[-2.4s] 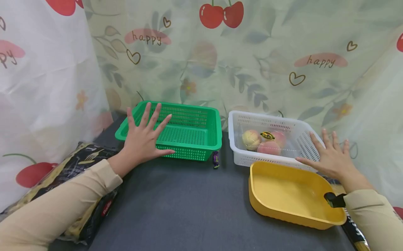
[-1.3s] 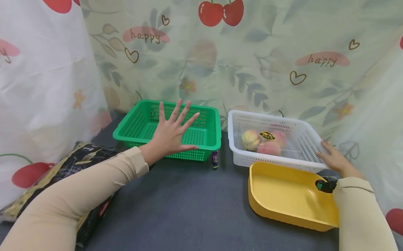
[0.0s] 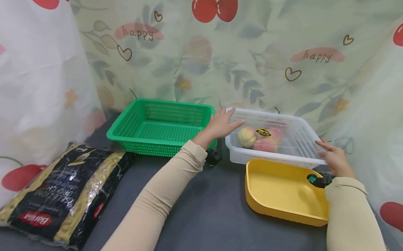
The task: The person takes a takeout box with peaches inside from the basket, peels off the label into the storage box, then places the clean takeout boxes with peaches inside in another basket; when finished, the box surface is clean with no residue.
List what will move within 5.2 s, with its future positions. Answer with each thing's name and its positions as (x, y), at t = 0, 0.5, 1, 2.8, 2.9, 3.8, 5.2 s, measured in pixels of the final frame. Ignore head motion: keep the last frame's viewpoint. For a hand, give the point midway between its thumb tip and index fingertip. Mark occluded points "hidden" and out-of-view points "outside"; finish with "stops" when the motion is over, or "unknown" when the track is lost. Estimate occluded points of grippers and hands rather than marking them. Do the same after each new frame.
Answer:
clear plastic box of peaches: (263, 139) (263, 139) (263, 139) (267, 138) (267, 137) (275, 128) (243, 127)
black and yellow label sticker: (264, 132) (264, 132) (264, 132) (268, 131) (267, 131) (275, 117) (240, 117)
left hand: (238, 114) (241, 114) (244, 119) (242, 132) (241, 130) (247, 117) (204, 118)

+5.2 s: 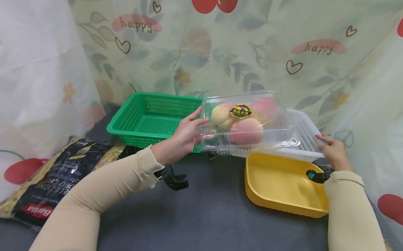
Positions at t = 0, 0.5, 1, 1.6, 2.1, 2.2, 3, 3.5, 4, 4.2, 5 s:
clear plastic box of peaches: (244, 121) (234, 135) (225, 155) (212, 178) (206, 186) (205, 187) (207, 191) stops
black and yellow label sticker: (241, 111) (230, 124) (223, 142) (210, 166) (206, 175) (205, 176) (208, 179) stops
left hand: (204, 113) (192, 122) (184, 136) (173, 158) (170, 166) (170, 167) (171, 174) (188, 174) stops
right hand: (312, 139) (313, 138) (313, 138) (313, 138) (313, 138) (313, 138) (312, 134) (294, 119) (259, 120) (246, 126) (208, 164)

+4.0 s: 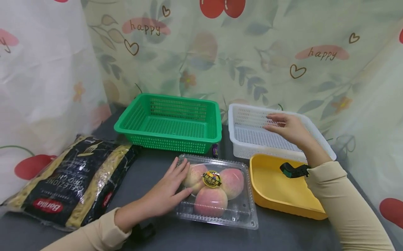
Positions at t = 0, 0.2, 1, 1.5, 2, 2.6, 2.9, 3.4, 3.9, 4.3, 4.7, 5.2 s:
right hand: (263, 122) (250, 127) (213, 164) (207, 172) (207, 171) (208, 171) (208, 173) (208, 173) (209, 172) (210, 172) (213, 171) (220, 175)

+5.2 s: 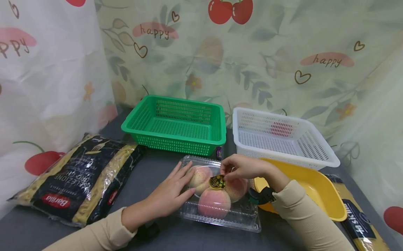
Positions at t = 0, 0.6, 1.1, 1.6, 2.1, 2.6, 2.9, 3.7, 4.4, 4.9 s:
black and yellow label sticker: (217, 182) (216, 181) (217, 178) (230, 176) (247, 170) (261, 169) (270, 173) (278, 181) (277, 184) (277, 184)
right hand: (224, 177) (221, 176) (222, 174) (234, 171) (249, 166) (261, 165) (270, 167) (277, 173) (275, 178) (275, 178)

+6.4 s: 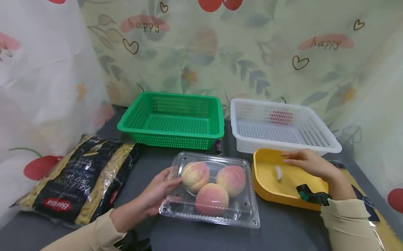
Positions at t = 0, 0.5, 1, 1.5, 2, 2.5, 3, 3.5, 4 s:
clear plastic box of peaches: (212, 188) (206, 179) (192, 150) (179, 125) (170, 103) (170, 91) (172, 88) (176, 91) (177, 98)
left hand: (180, 170) (172, 162) (158, 138) (146, 119) (140, 100) (142, 87) (143, 80) (149, 82) (155, 87)
right hand: (279, 157) (260, 141) (232, 122) (214, 114) (214, 119) stops

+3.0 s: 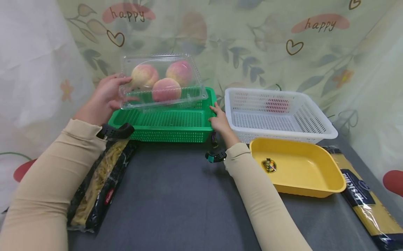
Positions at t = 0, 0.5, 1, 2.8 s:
clear plastic box of peaches: (163, 82) (168, 85) (170, 92) hidden
left hand: (132, 75) (139, 77) (146, 81) unknown

